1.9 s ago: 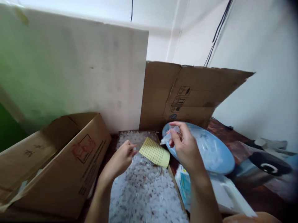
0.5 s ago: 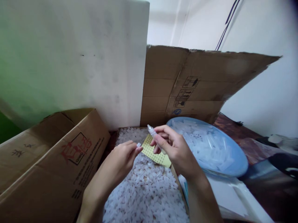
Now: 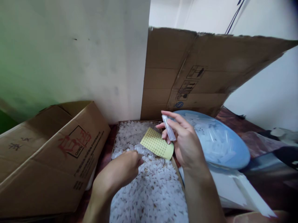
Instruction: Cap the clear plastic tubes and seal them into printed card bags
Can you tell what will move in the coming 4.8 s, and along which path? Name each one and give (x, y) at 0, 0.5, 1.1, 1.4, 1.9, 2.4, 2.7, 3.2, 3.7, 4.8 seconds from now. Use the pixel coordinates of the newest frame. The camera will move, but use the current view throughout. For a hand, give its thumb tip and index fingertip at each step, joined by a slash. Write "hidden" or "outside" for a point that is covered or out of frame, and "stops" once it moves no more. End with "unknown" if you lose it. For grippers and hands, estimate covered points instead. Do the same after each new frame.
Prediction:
clear plastic tube: (169, 128) (213, 128) (217, 126) (217, 125) (203, 119) (183, 118) (156, 118) (147, 124) (146, 169) hidden
clear bag with printed card: (219, 186) (219, 186) (219, 186) (200, 175) (154, 125) (148, 122) (143, 116) (145, 116) (150, 169) (144, 208)
white adhesive backing strip: hidden hidden hidden hidden (184, 119) (179, 118) (170, 106) (176, 109) (174, 204) hidden
right hand: (166, 119)/(162, 113) (206, 123)/(212, 115) (211, 119)/(217, 113) (213, 117)/(220, 110) (196, 116)/(202, 114) (182, 115)/(197, 111) (168, 123)/(161, 116) (159, 126)/(158, 104) (190, 135)/(187, 134) (186, 131)/(186, 125)

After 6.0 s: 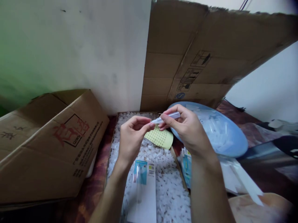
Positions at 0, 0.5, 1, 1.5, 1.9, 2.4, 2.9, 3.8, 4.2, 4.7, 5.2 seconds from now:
clear plastic tube: (167, 118) (160, 119) (165, 118) (159, 123) (166, 121) (162, 120) (174, 111) (157, 121) (148, 119) (147, 116) (151, 116)
small clear cap: (153, 123) (146, 121) (151, 121) (140, 131) (137, 130) (145, 125) (142, 116) (125, 112) stops
left hand: (157, 122)/(153, 121) (146, 120)/(142, 120) (152, 121)/(147, 122) (143, 133)/(143, 132) (138, 131)/(139, 131) (151, 127)/(154, 124) (145, 116)/(147, 113) (122, 108)/(140, 102) (125, 103)/(147, 98) (122, 104)/(143, 99) (118, 110)/(129, 105)
right hand: (160, 115)/(164, 115) (149, 119)/(157, 119) (152, 118)/(163, 119) (155, 122)/(156, 124) (161, 118)/(163, 122) (155, 117)/(162, 117) (165, 110)/(178, 104) (145, 118)/(143, 127) (140, 119)/(137, 123) (148, 111)/(140, 110) (153, 110)/(150, 112)

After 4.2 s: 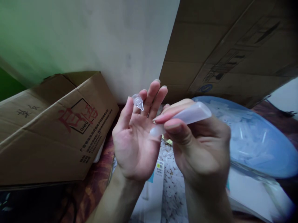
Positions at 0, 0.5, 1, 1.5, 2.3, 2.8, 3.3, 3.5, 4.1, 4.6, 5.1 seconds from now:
clear plastic tube: (183, 118) (175, 111) (180, 112) (175, 111) (196, 103) (192, 103) (176, 115) (177, 113) (142, 128) (132, 126) (160, 117)
small clear cap: (138, 102) (136, 101) (137, 101) (135, 100) (144, 100) (160, 107) hidden hidden hidden hidden hidden
left hand: (142, 87)/(175, 83) (137, 89)/(168, 84) (130, 97)/(148, 91) (128, 92)/(159, 88) (147, 103)/(155, 90) (156, 111)/(169, 100) (156, 112)/(179, 103) (164, 118)/(192, 101) (97, 89)/(107, 80) (87, 94)/(95, 86) (166, 116)/(171, 120)
right hand: (166, 115)/(162, 121) (180, 103)/(165, 100) (185, 103)/(180, 105) (185, 105)/(186, 97) (204, 100)/(211, 92) (200, 102)/(208, 96) (188, 97)/(182, 130) (189, 96)/(180, 135) (143, 116)/(152, 140) (140, 124)/(134, 128) (165, 106)/(170, 127)

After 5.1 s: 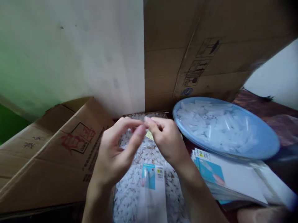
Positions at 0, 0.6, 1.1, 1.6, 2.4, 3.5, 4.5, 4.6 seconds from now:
clear plastic tube: (147, 191) (147, 191) (125, 129) (136, 126) (133, 122) hidden hidden hidden
clear plastic tube: (142, 125) (164, 114) (180, 104) (173, 109) (147, 114) hidden hidden hidden
clear bag with printed card: (153, 196) (153, 196) (136, 118) (143, 113) (139, 107) (155, 144) (151, 153) (151, 153)
white adhesive backing strip: hidden hidden (173, 113) (184, 99) (179, 104) (146, 109) hidden hidden
left hand: (141, 125)/(146, 127) (153, 171)/(152, 165) (117, 118)/(114, 123) (125, 112)/(126, 117) (125, 111)/(124, 110) (143, 125)/(147, 121) (138, 126)/(140, 128) (138, 125)/(139, 127)
right hand: (145, 116)/(152, 132) (160, 108)/(159, 113) (188, 94)/(188, 94) (176, 102)/(187, 103) (164, 111)/(153, 110) (156, 110)/(151, 114) (143, 127)/(140, 137) (143, 126)/(140, 137)

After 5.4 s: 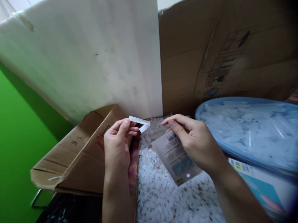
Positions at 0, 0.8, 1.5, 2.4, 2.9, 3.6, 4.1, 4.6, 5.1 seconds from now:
clear bag with printed card: (175, 154) (175, 150) (182, 146) (186, 145) (186, 145) (185, 144) stops
white adhesive backing strip: (140, 123) (140, 126) (148, 123) (155, 126) (152, 121) (151, 120) (151, 122) (151, 122) (154, 122)
left hand: (132, 118)/(132, 120) (130, 117)/(130, 119) (145, 123)/(139, 113) (153, 131)/(153, 129) (147, 123)/(147, 125) (154, 120)/(148, 118) (153, 120)/(151, 122) (151, 120)/(153, 124) (150, 120)/(149, 122)
right hand: (167, 119)/(162, 127) (169, 119)/(163, 125) (177, 115)/(170, 121) (183, 114)/(176, 118) (182, 114)/(175, 119) (180, 115)/(174, 120) stops

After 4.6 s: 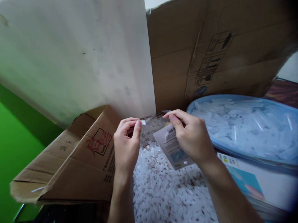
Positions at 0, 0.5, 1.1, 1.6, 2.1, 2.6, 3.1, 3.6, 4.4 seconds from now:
clear bag with printed card: (174, 142) (174, 142) (174, 142) (174, 142) (174, 142) (173, 145) (173, 144) (171, 137) (156, 144)
white adhesive backing strip: (142, 123) (144, 122) (145, 124) (145, 126) (143, 127) (45, 141) (65, 153) hidden hidden
left hand: (141, 120)/(144, 124) (140, 120)/(140, 123) (140, 120)/(141, 124) (140, 120)/(142, 124) (136, 120)/(138, 124) (42, 142)/(39, 145) (56, 145)/(48, 151) (152, 134)/(150, 122) (161, 139)/(164, 117)
right hand: (169, 114)/(163, 119) (170, 114)/(163, 119) (170, 114)/(164, 119) (170, 115)/(164, 119) (170, 114)/(163, 119) (168, 115)/(162, 118) (168, 116)/(162, 118) (175, 108)/(169, 109) (168, 113)/(166, 116)

